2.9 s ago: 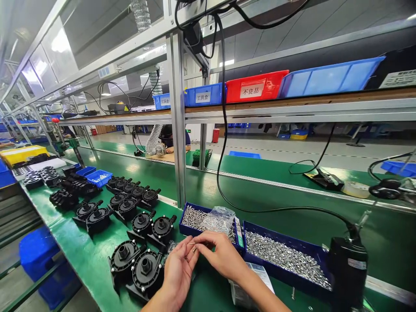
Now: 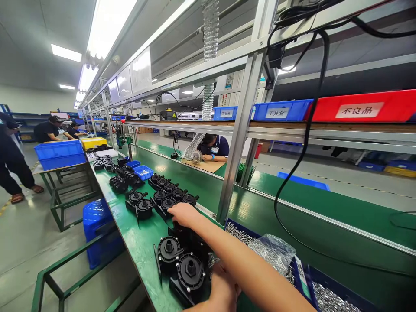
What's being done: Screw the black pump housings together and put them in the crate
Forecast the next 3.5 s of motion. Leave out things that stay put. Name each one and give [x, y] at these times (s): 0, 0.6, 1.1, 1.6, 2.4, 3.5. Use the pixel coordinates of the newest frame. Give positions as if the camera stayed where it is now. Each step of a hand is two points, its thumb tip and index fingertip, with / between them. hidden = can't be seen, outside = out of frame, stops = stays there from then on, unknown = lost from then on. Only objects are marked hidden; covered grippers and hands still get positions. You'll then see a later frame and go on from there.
small metal washers: hidden [235, 281] [231, 271] stops
left hand: [243, 265]/[238, 262] [227, 259]/[232, 255] [222, 254]/[229, 248] [221, 251]/[229, 249] [230, 257]/[220, 242] [230, 256]/[220, 241]
right hand: [173, 219]/[173, 215] [252, 280]/[236, 278] [246, 266]/[244, 272] [242, 272]/[239, 277] [240, 279]/[241, 280] [238, 279]/[237, 272]

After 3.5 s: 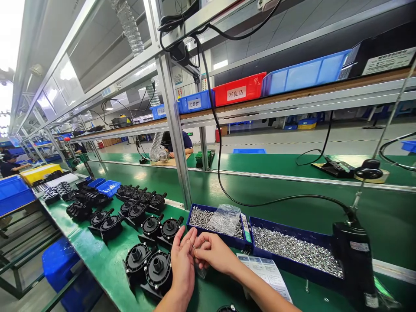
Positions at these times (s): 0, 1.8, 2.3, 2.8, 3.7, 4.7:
black pump housing: [137, 212] [135, 223] [134, 227] stops
small metal washers: [191, 250] hidden hidden [196, 257] [194, 253] hidden
right hand: [197, 254]/[197, 249] [125, 224]/[127, 220] [182, 230]/[181, 234] [204, 226]/[205, 224] [206, 249]/[205, 251] outside/[209, 311]

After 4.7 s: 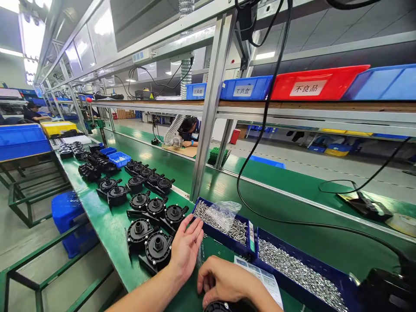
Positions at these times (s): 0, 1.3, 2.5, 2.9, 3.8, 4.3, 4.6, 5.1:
left hand: [196, 231]/[192, 217] [181, 222]/[199, 217] stops
right hand: [205, 309]/[199, 297] [232, 281]/[224, 283] [203, 252]/[201, 256] [201, 247]/[197, 241] [146, 198]/[148, 195] [189, 196]/[186, 200] unknown

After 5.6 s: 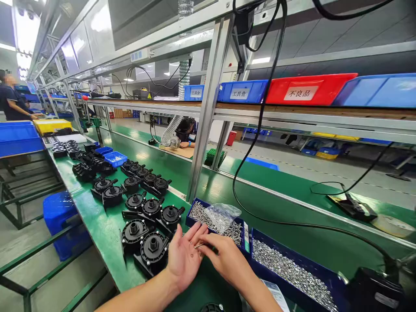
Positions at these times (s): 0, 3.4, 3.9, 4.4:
silver screw: [198, 246] hidden hidden [203, 236]
left hand: [180, 224]/[200, 223] [178, 224]/[193, 225] [179, 223]/[192, 223] [174, 221]/[190, 218]

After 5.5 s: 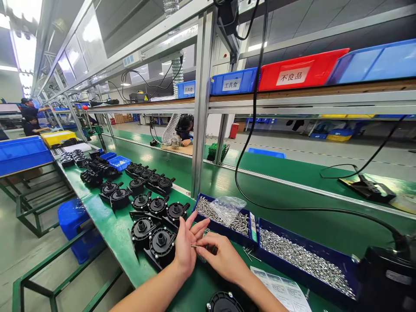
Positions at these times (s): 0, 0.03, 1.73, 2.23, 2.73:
silver screw: [194, 246] [194, 247] [230, 236] [211, 251] [188, 269]
left hand: [181, 217]/[196, 212] [182, 217]/[196, 211] [207, 306]/[213, 285] unknown
right hand: [197, 249]/[193, 251] [198, 250]/[194, 253] [234, 239]/[234, 238] unknown

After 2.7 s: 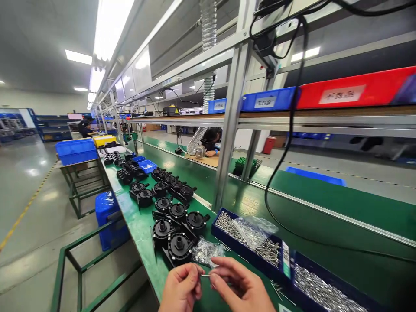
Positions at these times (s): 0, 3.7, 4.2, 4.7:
black pump housing: [162, 231] [162, 231] [163, 233] [175, 267]
black pump housing: [179, 246] [179, 246] [178, 264] [200, 302]
black pump housing: [163, 205] [160, 214] stops
left hand: [196, 265]/[203, 275] [163, 222]/[168, 214] [163, 236]/[168, 222] [161, 216]/[164, 202]

